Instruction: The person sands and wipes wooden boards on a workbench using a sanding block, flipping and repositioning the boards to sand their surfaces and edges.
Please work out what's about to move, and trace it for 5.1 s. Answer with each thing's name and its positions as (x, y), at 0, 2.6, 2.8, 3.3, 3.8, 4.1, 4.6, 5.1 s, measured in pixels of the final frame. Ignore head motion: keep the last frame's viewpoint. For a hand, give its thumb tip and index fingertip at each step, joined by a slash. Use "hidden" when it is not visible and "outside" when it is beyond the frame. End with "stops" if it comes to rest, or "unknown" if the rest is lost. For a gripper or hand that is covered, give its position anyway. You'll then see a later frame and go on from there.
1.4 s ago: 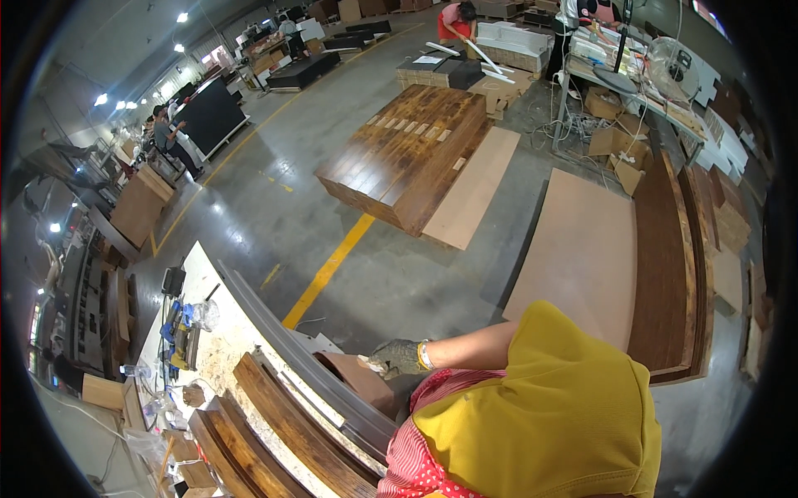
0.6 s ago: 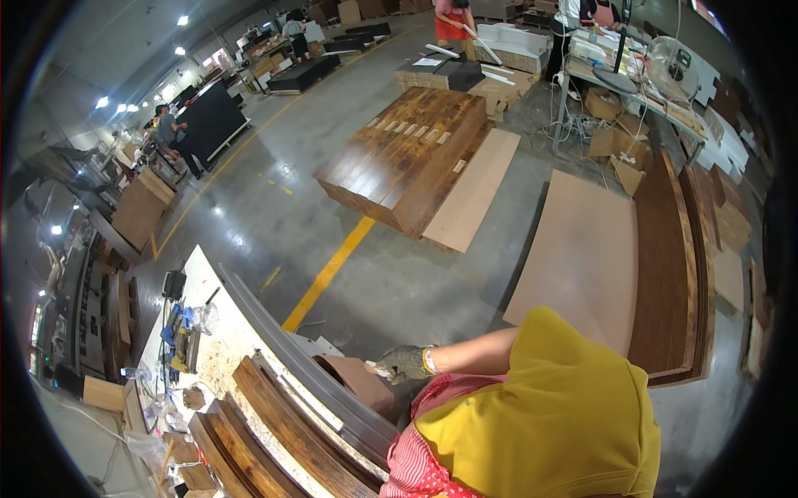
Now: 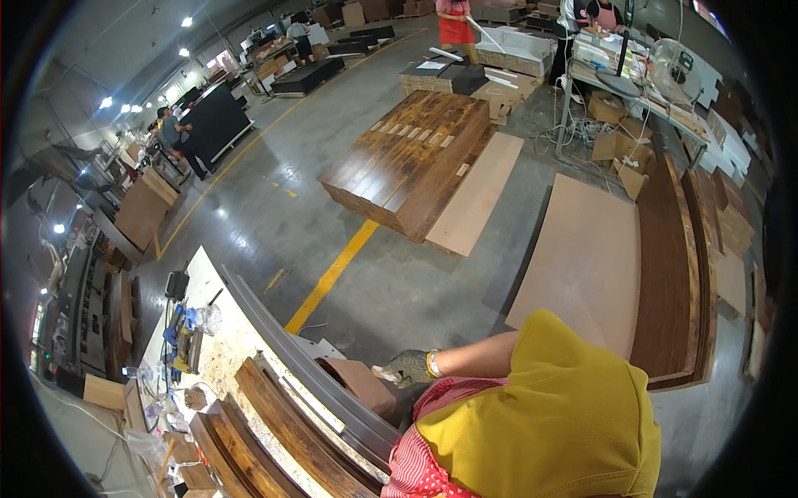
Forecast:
small sanding block: (384, 372) (275, 426) (284, 437) (338, 382) (341, 383) (342, 387) (350, 390) (356, 390)
long brown wooden board with slot: (315, 377) outside (210, 461) stops
long brown wooden board with slot: (305, 441) (305, 441) (305, 441) (327, 392) stops
right hand: (398, 386)/(384, 376) (295, 429)/(274, 429) (291, 438)/(276, 433) (333, 379)/(335, 384) (333, 377)/(348, 383) (331, 384)/(328, 375) (343, 378)/(349, 391) (351, 387)/(362, 392)

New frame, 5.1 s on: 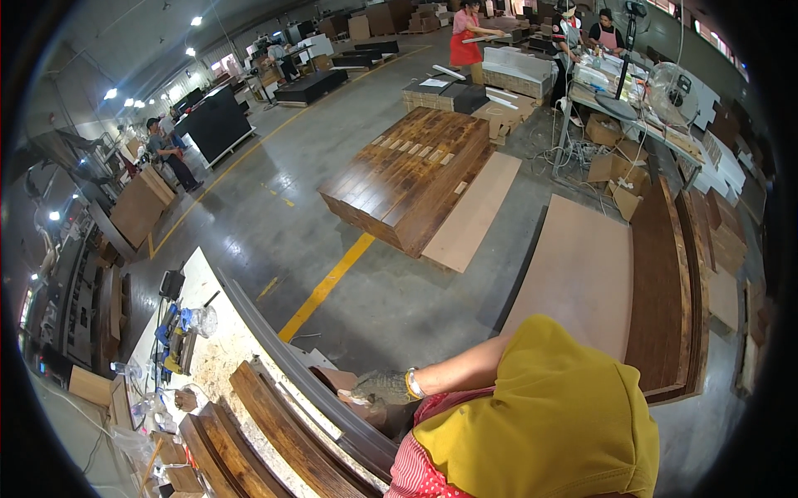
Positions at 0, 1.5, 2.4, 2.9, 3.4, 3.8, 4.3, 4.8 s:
small sanding block: (353, 397) (366, 393) (298, 416) (279, 496) (270, 444) (267, 442) (233, 339) (235, 371)
long brown wooden board with slot: (320, 397) (325, 400) outside outside stops
long brown wooden board with slot: (301, 444) (301, 444) (301, 444) outside outside outside (343, 484) (330, 471)
left hand: outside outside outside outside outside outside (336, 457)/(298, 471) (337, 456)/(300, 468)
right hand: (348, 394)/(358, 399) (361, 388)/(370, 394) (303, 407)/(296, 412) (286, 495)/(275, 490) (273, 437)/(267, 437) (270, 431)/(265, 438) (238, 335)/(228, 334) (238, 367)/(228, 373)

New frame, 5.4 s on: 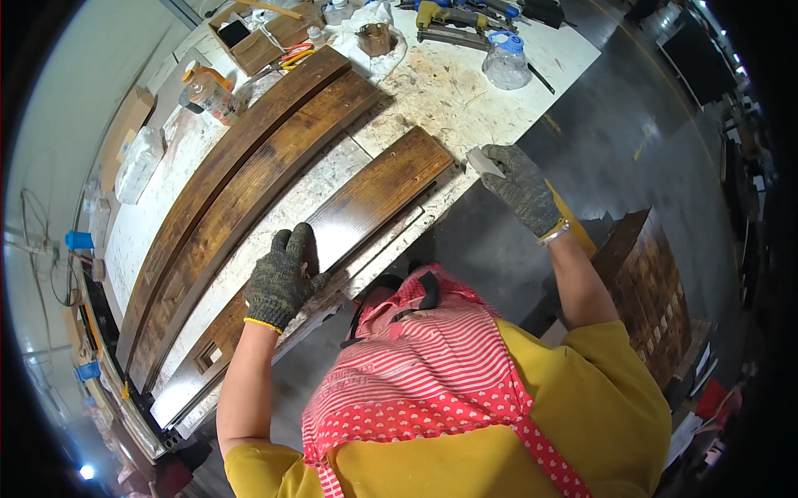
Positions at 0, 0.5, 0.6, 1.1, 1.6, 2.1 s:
small sanding block: (484, 163) (478, 155) (481, 156) (465, 112) (438, 83) (386, 29)
long brown wooden board with slot: (305, 255) (303, 248) (305, 256) (317, 267) stops
thin metal putty scraper: hidden hidden hidden hidden (358, 47) (348, 34)
left hand: (322, 278)/(302, 228) (319, 275)/(299, 231) (316, 272)/(303, 238) (257, 98)/(253, 92) (353, 41)/(340, 48) (332, 38)/(326, 48)
right hand: (488, 176)/(488, 153) (486, 163)/(475, 156) (473, 176)/(476, 159) (477, 114)/(463, 112) (447, 85)/(438, 87) (388, 35)/(391, 24)

